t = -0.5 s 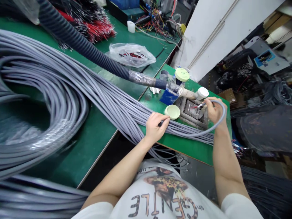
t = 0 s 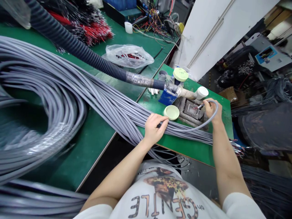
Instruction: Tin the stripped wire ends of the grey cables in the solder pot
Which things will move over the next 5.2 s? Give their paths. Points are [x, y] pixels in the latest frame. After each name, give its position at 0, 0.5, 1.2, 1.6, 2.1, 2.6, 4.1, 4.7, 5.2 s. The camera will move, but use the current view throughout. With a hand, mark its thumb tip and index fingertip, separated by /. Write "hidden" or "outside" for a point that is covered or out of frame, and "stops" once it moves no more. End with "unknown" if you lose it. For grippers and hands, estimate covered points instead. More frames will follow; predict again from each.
grey cable with stripped wire ends: [208, 122] [219, 130] [202, 167] [204, 173] [204, 173] [204, 172] [208, 165] [214, 155] [209, 141]
left hand: [167, 121]/[169, 119] [168, 121]/[169, 119] [191, 142]/[190, 148] [189, 139]/[186, 140] [189, 138]/[187, 138] [187, 137]/[184, 137] [188, 135]/[185, 135] [191, 135]/[191, 130] [190, 139]/[192, 133]
right hand: [205, 101]/[203, 103] [211, 104]/[206, 104] [197, 151]/[191, 148] [190, 149]/[188, 158] [187, 143]/[187, 144] [187, 138]/[188, 139] [187, 137]/[189, 138] [199, 121]/[200, 123] [197, 113]/[201, 115]

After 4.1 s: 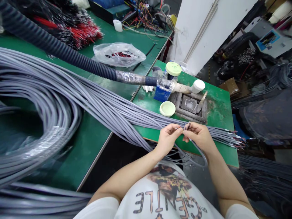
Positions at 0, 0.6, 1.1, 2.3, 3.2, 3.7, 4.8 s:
grey cable with stripped wire ends: [204, 158] [211, 147] [207, 135] [209, 134] [197, 152] stops
left hand: [183, 129]/[181, 130] [187, 130]/[187, 125] [186, 133]/[188, 128] [186, 133]/[188, 128] [191, 131]/[189, 128] [189, 130]/[187, 130] [188, 125]/[188, 128]
right hand: [182, 131]/[185, 132] [194, 115]/[196, 117] [194, 108]/[198, 109] [194, 106]/[196, 107] [192, 128]/[194, 118] [191, 129]/[192, 119] [189, 127]/[190, 117]

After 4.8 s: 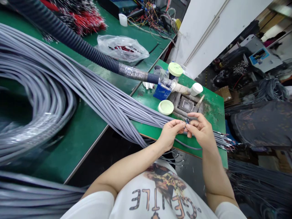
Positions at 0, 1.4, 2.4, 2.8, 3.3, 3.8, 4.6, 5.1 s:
grey cable with stripped wire ends: [192, 148] [191, 148] [192, 147] [194, 147] [191, 147] [192, 146] [191, 145] [187, 142]
left hand: [186, 123]/[185, 126] [186, 125]/[186, 125] [188, 128]/[186, 127] [186, 125]/[185, 124] [185, 124]/[184, 124] [184, 124]/[183, 124] [183, 123]/[182, 124] [177, 118]/[177, 118]
right hand: [187, 125]/[188, 116] [189, 123]/[191, 115] [189, 124]/[190, 115] [188, 125]/[188, 116] [186, 129]/[187, 114] [187, 124]/[188, 112] [185, 124]/[186, 125] [180, 115]/[181, 117]

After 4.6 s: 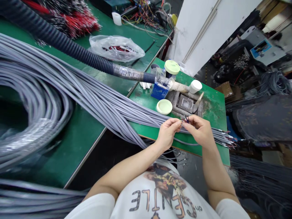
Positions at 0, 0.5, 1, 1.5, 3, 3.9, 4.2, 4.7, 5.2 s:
grey cable with stripped wire ends: [190, 144] [186, 141] [187, 135] [188, 134] [182, 160] hidden hidden hidden hidden
grey cable with stripped wire ends: hidden hidden hidden hidden hidden [197, 153] [191, 150] [191, 149] [193, 157]
left hand: [181, 122]/[181, 123] [175, 117]/[175, 118] [180, 134]/[182, 133] [180, 135]/[181, 135] [186, 137]/[187, 134] [192, 144]/[192, 140] [187, 134]/[185, 132] [190, 129]/[187, 130] [192, 131]/[189, 132]
right hand: [183, 123]/[184, 124] [178, 114]/[179, 116] [169, 104]/[171, 107] [175, 102]/[177, 105] [222, 178]/[225, 188] [195, 157]/[190, 152] [190, 155]/[184, 153] [190, 152]/[183, 150] [189, 138]/[188, 128]

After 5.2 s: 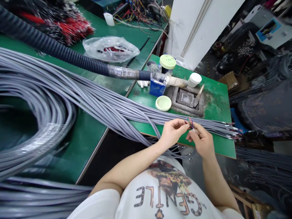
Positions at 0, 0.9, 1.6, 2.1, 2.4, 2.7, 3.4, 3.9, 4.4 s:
grey cable with stripped wire ends: [194, 151] [191, 126] [193, 142] [189, 134] [189, 133] [201, 130] [201, 128] [203, 129] [200, 141]
left hand: [191, 125]/[189, 126] [179, 118]/[177, 119] [175, 120]/[172, 115] [173, 126]/[176, 126] [173, 126]/[175, 125] [173, 126]/[175, 125] [174, 126]/[174, 125] [174, 125]/[176, 125] [187, 110]/[186, 109]
right hand: [189, 132]/[188, 123] [180, 121]/[176, 121] [179, 112]/[178, 115] [169, 101]/[170, 102] [171, 98]/[172, 99] [191, 95]/[191, 96] [190, 97]/[191, 98] [193, 97]/[194, 101] [189, 109]/[188, 113]

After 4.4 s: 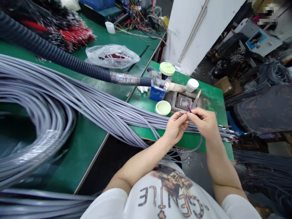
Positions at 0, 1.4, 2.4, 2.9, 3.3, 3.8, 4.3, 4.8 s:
grey cable with stripped wire ends: [200, 145] [192, 152] [187, 150] [188, 150] [189, 151] [189, 150] [212, 145] [209, 140]
left hand: [187, 115]/[185, 114] [195, 137]/[195, 140] [185, 130]/[186, 134] [175, 124]/[180, 123] [181, 128]/[184, 132] [174, 121]/[178, 121] [179, 129]/[181, 122] [183, 121]/[181, 109]
right hand: [188, 114]/[187, 117] [191, 122]/[190, 124] [183, 120]/[184, 122] [186, 124]/[183, 120] [178, 121]/[178, 120] [185, 124]/[179, 118] [200, 112]/[194, 108] [191, 106]/[188, 103]

